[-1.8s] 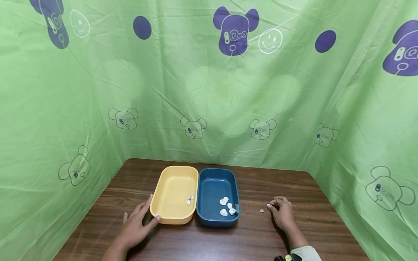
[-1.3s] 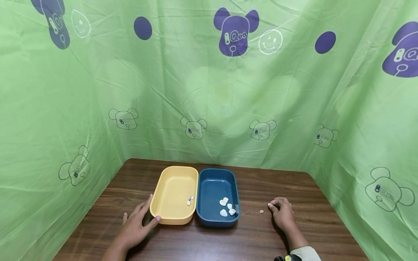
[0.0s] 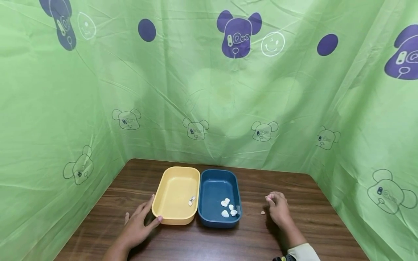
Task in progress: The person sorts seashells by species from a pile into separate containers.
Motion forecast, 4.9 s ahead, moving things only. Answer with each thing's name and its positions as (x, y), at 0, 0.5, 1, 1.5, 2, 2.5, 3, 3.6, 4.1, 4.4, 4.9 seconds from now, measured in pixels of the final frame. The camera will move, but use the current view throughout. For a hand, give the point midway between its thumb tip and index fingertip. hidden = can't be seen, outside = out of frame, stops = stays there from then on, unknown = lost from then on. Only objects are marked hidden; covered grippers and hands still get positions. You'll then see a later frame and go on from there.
tiny pale seashell: (266, 197) (258, 188) (249, 182) (234, 178) (217, 180) (197, 187) hidden hidden hidden hidden hidden
right hand: (268, 201) (258, 191) (248, 185) (233, 180) (215, 182) (195, 190) (192, 191) (206, 188) (228, 187) (239, 191) (254, 201)

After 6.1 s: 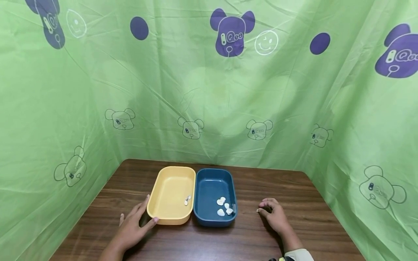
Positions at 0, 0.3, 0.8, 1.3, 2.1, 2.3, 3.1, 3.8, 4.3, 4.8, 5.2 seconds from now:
small beige seashell: (258, 210) (258, 210) (258, 209) (259, 207) (255, 197) (253, 192) (222, 182) (196, 183) (190, 184) (157, 214) hidden
right hand: (259, 211) (258, 212) (258, 212) (260, 208) (256, 200) (254, 194) (222, 184) (196, 187) (190, 187) (196, 185) (201, 185)

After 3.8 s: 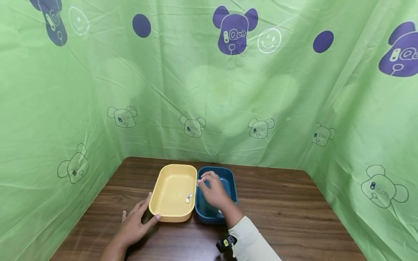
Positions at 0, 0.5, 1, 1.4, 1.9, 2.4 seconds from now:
small beige seashell: (198, 181) (192, 182) (159, 212) hidden hidden hidden
left hand: (152, 205) (152, 205) (153, 205) (152, 202) (161, 194) (169, 191)
right hand: (197, 185) (191, 185) (198, 183) (202, 183) (210, 184) (223, 185)

